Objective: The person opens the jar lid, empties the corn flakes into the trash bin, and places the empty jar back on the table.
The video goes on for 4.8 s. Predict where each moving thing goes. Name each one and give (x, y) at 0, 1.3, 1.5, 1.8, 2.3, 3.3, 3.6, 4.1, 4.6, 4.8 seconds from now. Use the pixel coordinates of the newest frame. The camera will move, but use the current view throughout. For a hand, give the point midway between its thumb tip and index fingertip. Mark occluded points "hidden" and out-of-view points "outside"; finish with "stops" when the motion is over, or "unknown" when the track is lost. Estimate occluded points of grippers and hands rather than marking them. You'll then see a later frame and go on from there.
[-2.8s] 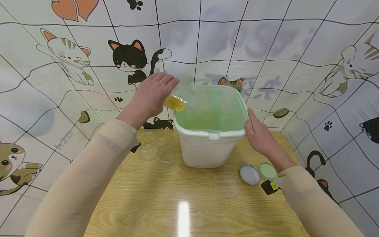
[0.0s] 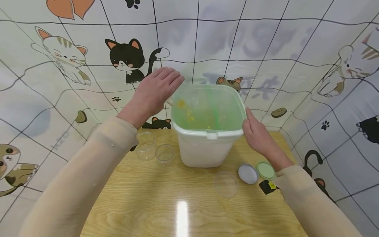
clear plastic jar: (176, 93) (176, 94) (175, 94) (173, 96) (167, 98) (133, 108) (125, 117) (117, 135) (120, 148) (123, 151)
left hand: (173, 83) (172, 83) (171, 83) (168, 87) (161, 97) (134, 113) (127, 122) (120, 138) (124, 152) (127, 156)

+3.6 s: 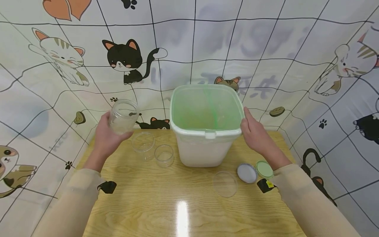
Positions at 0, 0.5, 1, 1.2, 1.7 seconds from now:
clear plastic jar: (123, 117) (115, 135) (119, 149) (122, 152) (126, 157)
left hand: (125, 122) (118, 139) (123, 153) (126, 156) (132, 161)

